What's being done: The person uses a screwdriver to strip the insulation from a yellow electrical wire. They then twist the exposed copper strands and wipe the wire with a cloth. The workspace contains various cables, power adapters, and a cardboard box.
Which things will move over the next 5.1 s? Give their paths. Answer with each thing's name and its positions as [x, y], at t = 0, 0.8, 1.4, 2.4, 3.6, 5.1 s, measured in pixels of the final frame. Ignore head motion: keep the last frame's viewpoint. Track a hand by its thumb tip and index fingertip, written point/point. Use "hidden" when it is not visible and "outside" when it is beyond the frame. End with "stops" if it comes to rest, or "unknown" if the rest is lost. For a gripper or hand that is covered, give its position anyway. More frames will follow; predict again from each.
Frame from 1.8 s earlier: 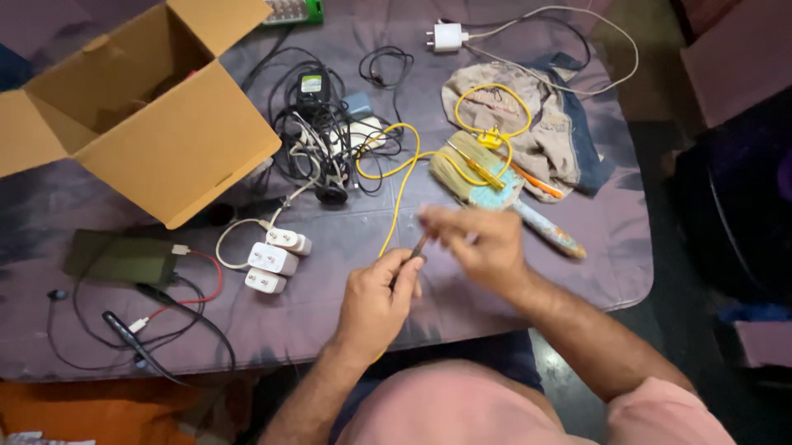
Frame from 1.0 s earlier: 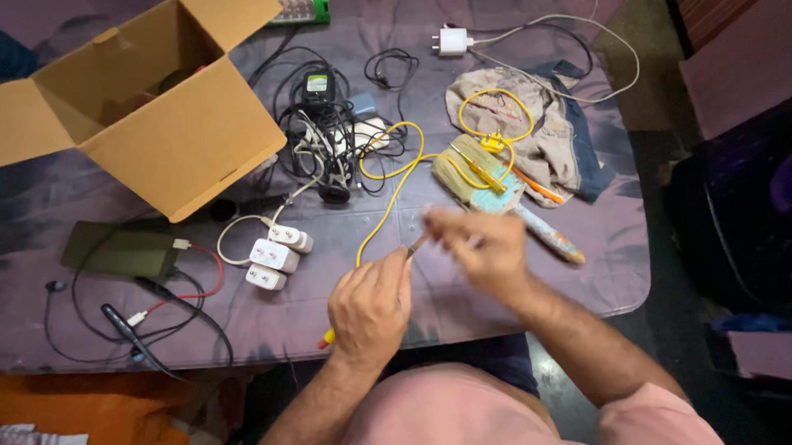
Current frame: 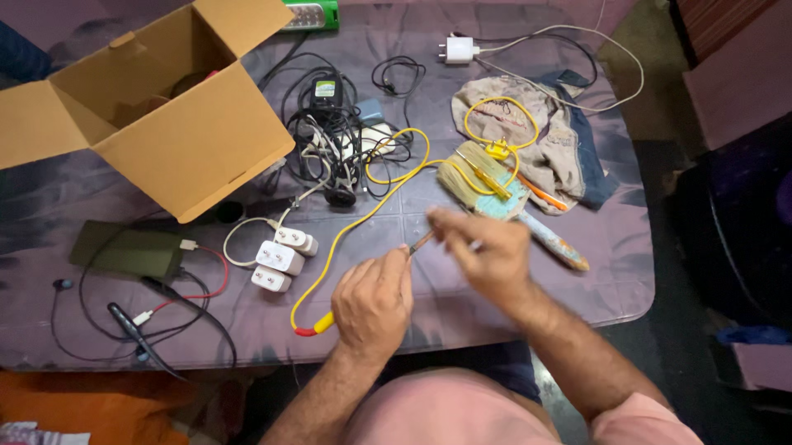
yellow soldering iron with cord: [394, 265] [390, 264] [395, 276] [400, 280] [391, 279] [395, 294]
small reddish-brown sandpaper piece: [437, 226] [442, 229] [440, 248] [445, 230] [473, 246] [448, 261]
left hand: [408, 258]/[403, 261] [407, 255]/[404, 263] [424, 265]/[412, 244] [413, 285]/[407, 272] [400, 287]/[398, 267] [402, 298]/[403, 279]
right hand: [440, 232]/[429, 213] [450, 225]/[438, 209] [453, 248]/[436, 233] [452, 225]/[456, 233] [481, 242]/[484, 232] [443, 257]/[447, 258]

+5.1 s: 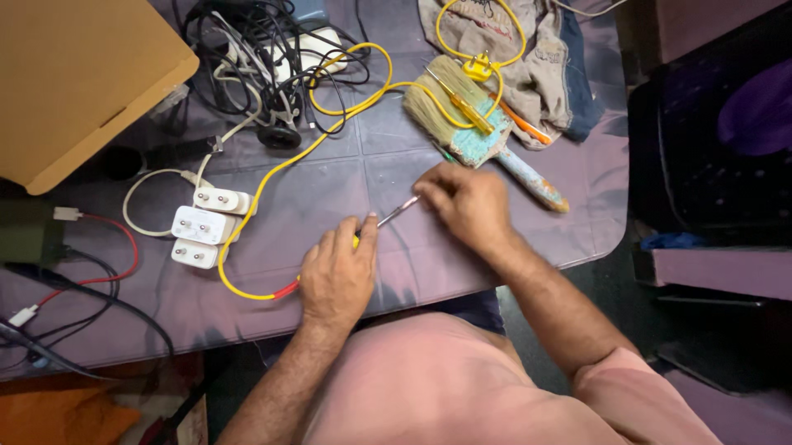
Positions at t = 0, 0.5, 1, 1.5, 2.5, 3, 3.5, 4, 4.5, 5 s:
small reddish-brown sandpaper piece: [422, 193] [418, 197] [448, 193] [451, 193] [419, 194] [427, 185] [415, 194] [410, 195] [415, 188] [423, 181]
right hand: [417, 188]/[420, 189] [421, 192]/[417, 194] [449, 215]/[449, 169] [472, 186]/[463, 192] [421, 201]/[422, 189] [426, 189]/[428, 181] [421, 190]/[422, 182] [418, 189]/[419, 182] [419, 185]/[420, 181] [421, 183]/[422, 179]

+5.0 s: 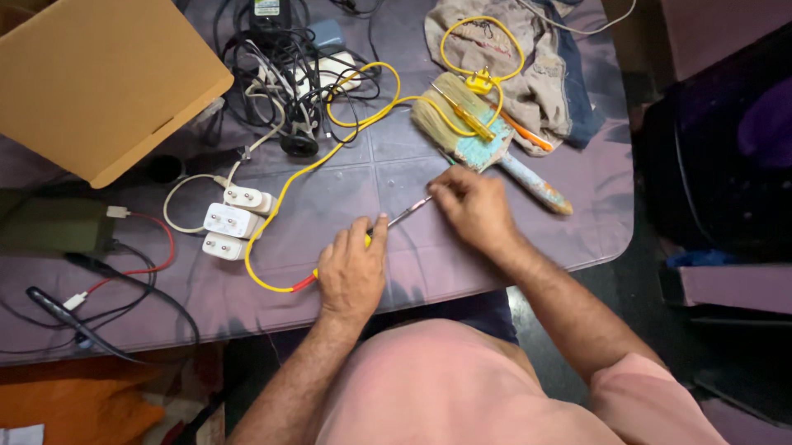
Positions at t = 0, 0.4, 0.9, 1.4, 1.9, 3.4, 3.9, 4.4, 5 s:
small reddish-brown sandpaper piece: [433, 192] [424, 199] [435, 192] [438, 194] [439, 194] [425, 199] [427, 198] [435, 193] [419, 209]
left hand: [378, 245]/[381, 219] [380, 243]/[382, 218] [377, 244]/[380, 221] [385, 238]/[379, 231] [386, 235]/[377, 238] [385, 218]/[379, 231] [391, 238]/[372, 227] [386, 245]/[374, 226] [387, 244]/[378, 229]

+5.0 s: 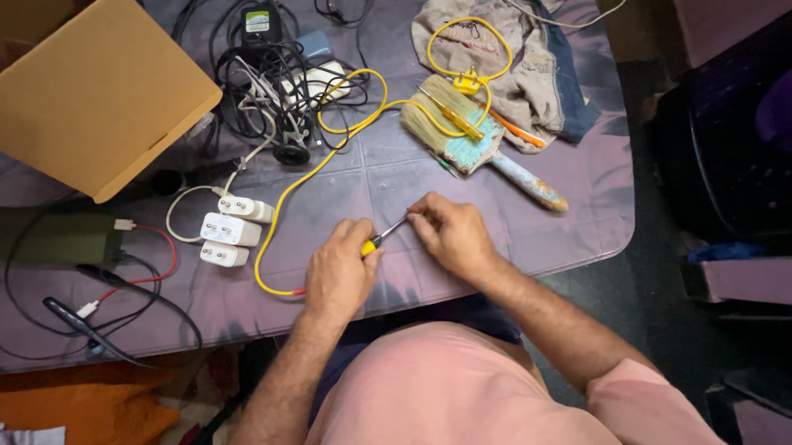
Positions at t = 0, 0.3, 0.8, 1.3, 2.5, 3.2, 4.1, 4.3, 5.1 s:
small reddish-brown sandpaper piece: [411, 215] [413, 211] [420, 203] [426, 198] [411, 213] [411, 215] [415, 214] [424, 204] [414, 217]

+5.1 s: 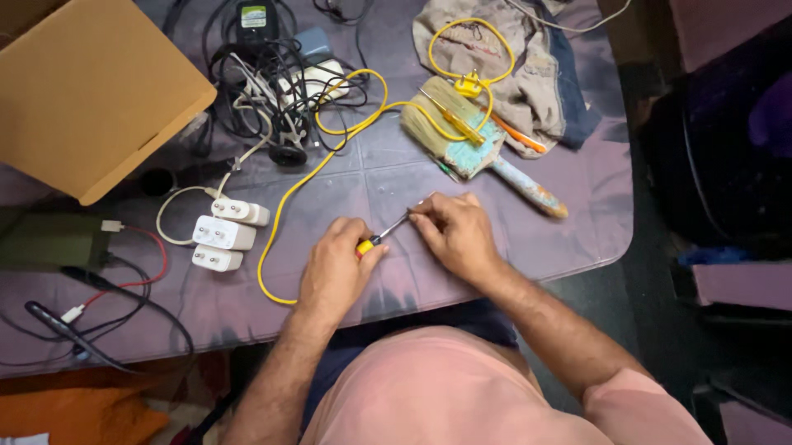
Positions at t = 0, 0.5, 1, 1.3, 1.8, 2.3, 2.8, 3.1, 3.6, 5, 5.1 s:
small reddish-brown sandpaper piece: [412, 213] [408, 205] [410, 201] [411, 198] [412, 204] [406, 195] [403, 194] [412, 199] [410, 194] [442, 212] [441, 212]
right hand: [416, 209]/[420, 209] [409, 207]/[415, 206] [412, 211]/[417, 210] [413, 204]/[417, 203] [411, 204]/[417, 203] [411, 200]/[415, 199] [409, 198]/[412, 195] [411, 200]/[417, 199] [408, 197]/[415, 195] [443, 218]/[444, 200] [444, 219]/[445, 198]

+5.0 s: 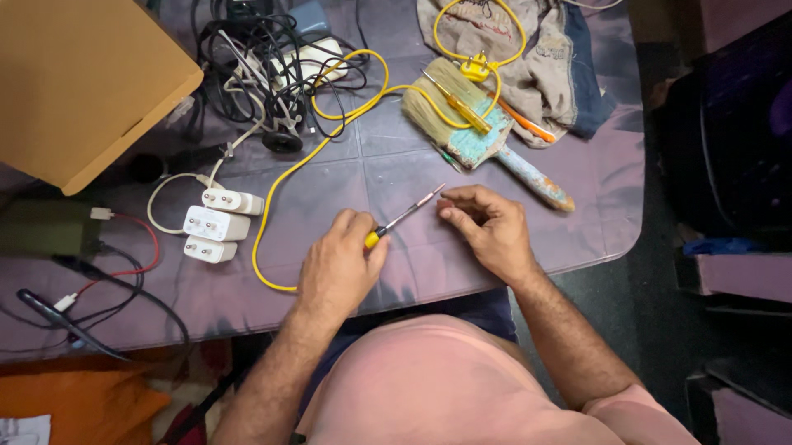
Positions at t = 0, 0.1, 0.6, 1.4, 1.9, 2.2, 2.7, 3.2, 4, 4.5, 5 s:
yellow soldering iron with cord: [374, 237] [374, 237] [376, 236] [370, 237] [374, 237] [374, 235] [369, 234] [367, 234] [363, 238] [357, 231] [361, 231]
small reddish-brown sandpaper piece: [444, 205] [444, 205] [425, 206] [417, 201] [417, 200] [418, 196] [418, 203] [432, 184] [415, 198] [432, 181] [417, 185]
left hand: [388, 244]/[369, 232] [386, 243]/[372, 230] [385, 244]/[377, 227] [382, 243]/[375, 233] [386, 246]/[378, 233] [385, 245]/[379, 232] [384, 241]/[376, 231] [385, 243]/[373, 230] [381, 240]/[364, 230] [368, 241]/[359, 222] [373, 242]/[358, 220]
right hand: [446, 212]/[447, 193] [446, 212]/[448, 190] [426, 207]/[430, 201] [416, 198]/[421, 195] [419, 200]/[424, 197] [415, 198]/[419, 193] [419, 209]/[424, 201] [433, 185]/[437, 180] [417, 195]/[423, 188] [433, 183]/[435, 178] [418, 187]/[423, 180]

